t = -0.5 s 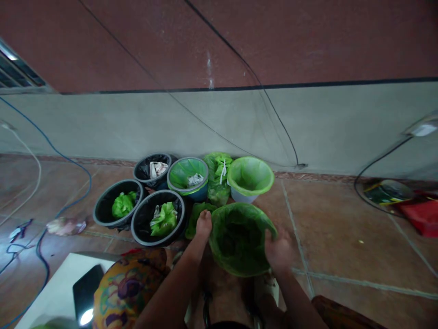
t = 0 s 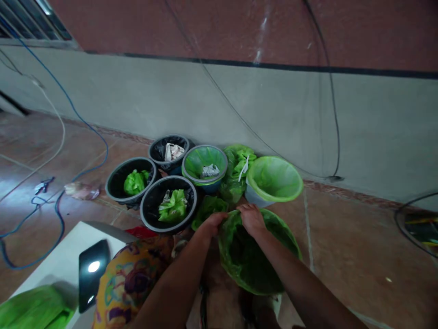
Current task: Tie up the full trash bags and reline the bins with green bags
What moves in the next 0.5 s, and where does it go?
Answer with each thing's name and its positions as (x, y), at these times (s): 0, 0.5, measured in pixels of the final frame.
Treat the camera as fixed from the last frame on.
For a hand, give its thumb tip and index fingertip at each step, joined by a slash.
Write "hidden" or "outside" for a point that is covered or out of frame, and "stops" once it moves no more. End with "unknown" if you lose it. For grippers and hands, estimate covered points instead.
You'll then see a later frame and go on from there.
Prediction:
left hand: (231, 217)/(235, 219) (239, 213)/(230, 206)
right hand: (242, 213)/(236, 210) (263, 212)/(264, 207)

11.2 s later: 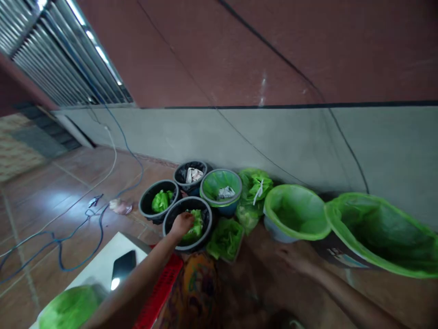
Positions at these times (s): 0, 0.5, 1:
gray-rimmed bin with black liner and green trash: (188, 224) (187, 224) (174, 217)
left hand: (194, 219)/(195, 220) (173, 238)/(173, 246) unknown
right hand: (277, 252)/(277, 258) (203, 230)/(205, 234) (200, 227)/(202, 228)

